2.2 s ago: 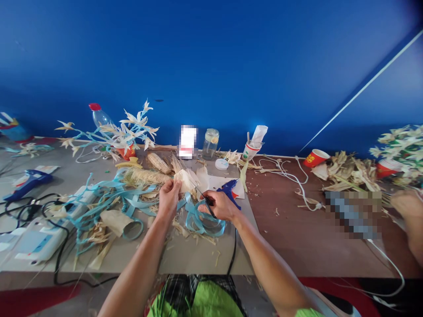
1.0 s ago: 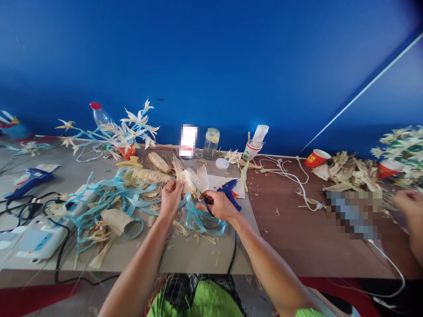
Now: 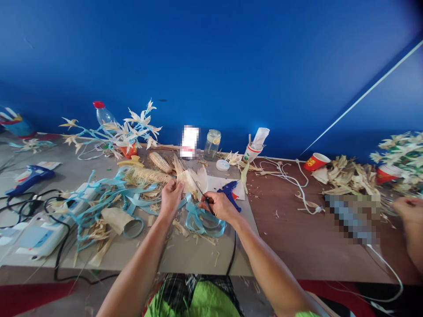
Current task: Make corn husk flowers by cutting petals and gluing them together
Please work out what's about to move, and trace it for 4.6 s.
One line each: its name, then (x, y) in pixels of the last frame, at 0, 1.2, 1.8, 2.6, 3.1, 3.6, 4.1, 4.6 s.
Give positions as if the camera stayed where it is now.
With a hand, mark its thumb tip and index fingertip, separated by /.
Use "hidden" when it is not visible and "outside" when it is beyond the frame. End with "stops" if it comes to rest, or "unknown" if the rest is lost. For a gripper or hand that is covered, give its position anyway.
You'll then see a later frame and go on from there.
black-handled scissors: (204, 196) (206, 195) (207, 195) (215, 191) (216, 190) (215, 190) (216, 189) (220, 186)
broad pale corn husk piece: (190, 180) (194, 183) (195, 183) (201, 179) stops
narrow corn husk petal: hidden hidden hidden (172, 175) (175, 177) (178, 180) (181, 182) (197, 188)
left hand: (184, 181)/(183, 187) (191, 186)/(184, 194) (190, 186)/(184, 194) (178, 182)/(179, 177) (182, 187)/(183, 188) (180, 193)/(179, 196) (186, 181)/(182, 186) (200, 190)/(197, 191)
right hand: (199, 206)/(203, 206) (201, 203)/(203, 203) (202, 202)/(205, 203) (207, 192)/(209, 190) (208, 191)/(210, 189) (209, 191)/(210, 188) (208, 191)/(210, 189) (210, 192)/(211, 181)

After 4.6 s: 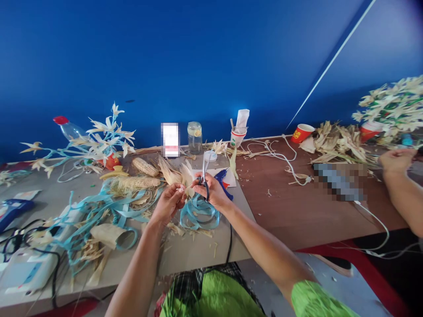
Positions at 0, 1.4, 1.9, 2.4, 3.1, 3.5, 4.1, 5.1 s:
black-handled scissors: (204, 180) (211, 178) (206, 177) (214, 173) (197, 185) stops
narrow corn husk petal: (182, 188) (189, 186) (191, 192) (188, 191) (179, 185) stops
left hand: (185, 189)/(184, 190) (188, 190)/(186, 194) (193, 193)/(192, 194) (190, 192)/(187, 195) (178, 186)/(178, 188) (175, 185)/(175, 186) stops
right hand: (194, 189)/(196, 177) (199, 182)/(203, 172) (196, 186)/(199, 176) (204, 177)/(208, 170) (197, 194)/(194, 181) (196, 197)/(194, 184) (197, 197)/(194, 186) (200, 196)/(196, 186)

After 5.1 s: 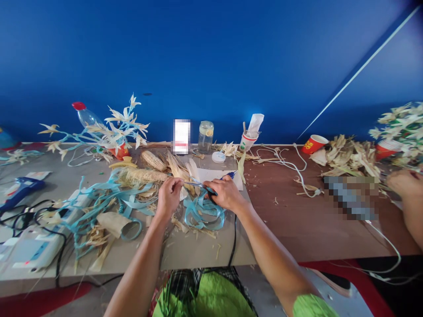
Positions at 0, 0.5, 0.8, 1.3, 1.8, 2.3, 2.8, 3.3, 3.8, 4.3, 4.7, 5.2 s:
black-handled scissors: (204, 187) (204, 187) (204, 187) (204, 187) (205, 189) (210, 182) (210, 181) (208, 181) hidden hidden hidden hidden
left hand: (182, 183)/(184, 185) (182, 182)/(184, 184) (181, 182)/(183, 184) (181, 182)/(183, 183) (180, 182)/(183, 183) (180, 179)/(181, 180) (181, 180)/(180, 182) (180, 181)/(181, 184) (184, 182)/(183, 186) (165, 176)/(189, 180) (168, 179)/(195, 180) (173, 179)/(197, 181)
right hand: (207, 195)/(203, 185) (207, 194)/(203, 186) (206, 195)/(203, 187) (206, 195)/(204, 188) (206, 195)/(205, 190) (206, 191)/(209, 180) (209, 189)/(217, 169) (210, 189)/(205, 180) (186, 186)/(186, 181) (195, 177)/(192, 182) (189, 188)/(186, 192) (188, 196)/(189, 201)

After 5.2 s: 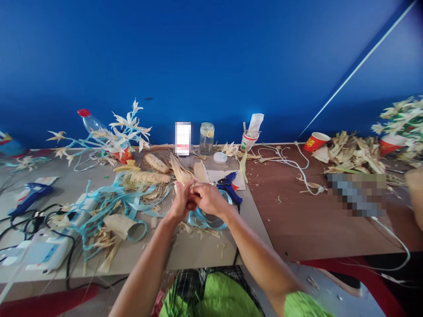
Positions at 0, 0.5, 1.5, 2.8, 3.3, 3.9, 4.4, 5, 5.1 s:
narrow corn husk petal: (192, 188) (192, 187) (196, 187) (201, 185) (199, 183) (190, 173) (187, 170) (183, 171) (183, 172)
left hand: (177, 180)/(199, 182) (177, 179)/(199, 184) (199, 189)/(197, 191) (199, 190)/(199, 189) (197, 189)/(197, 188) (187, 183)/(187, 184) (185, 182)/(184, 182) stops
right hand: (191, 196)/(192, 201) (194, 194)/(193, 200) (198, 185)/(200, 191) (202, 177)/(205, 183) (204, 173)/(206, 183) (207, 177)/(206, 180) (215, 167)/(217, 179) (212, 178)/(209, 174) (216, 175)/(215, 173)

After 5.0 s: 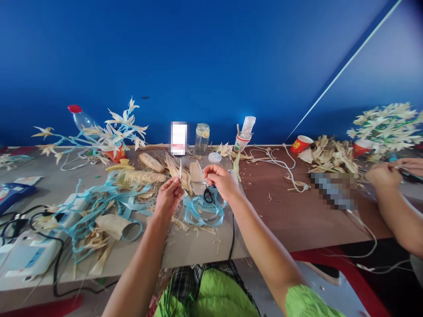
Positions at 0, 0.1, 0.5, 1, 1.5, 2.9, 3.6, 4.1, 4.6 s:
small corn husk flower: hidden hidden hidden hidden hidden hidden (211, 141) (209, 144) (221, 149)
right hand: (208, 176)/(206, 173) (213, 173)/(211, 171) (235, 168)/(229, 167) (212, 170)/(205, 169) (208, 158)/(203, 157) (192, 157)/(190, 157) (206, 150)/(205, 151) (209, 153)/(208, 154) (217, 160)/(216, 162)

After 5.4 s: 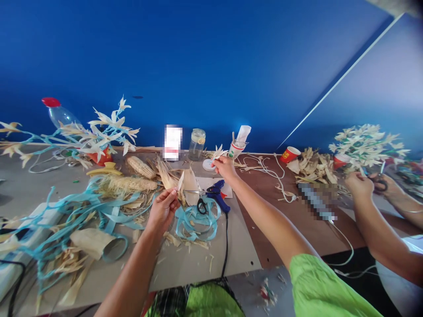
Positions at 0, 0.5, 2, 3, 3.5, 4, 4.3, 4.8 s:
right hand: (214, 161)/(211, 162) (209, 164)/(207, 166) (208, 163)/(208, 163) (215, 162)/(214, 163) (216, 164)/(214, 164) (216, 164)/(213, 165) (215, 167)/(214, 167) (213, 177)/(209, 177)

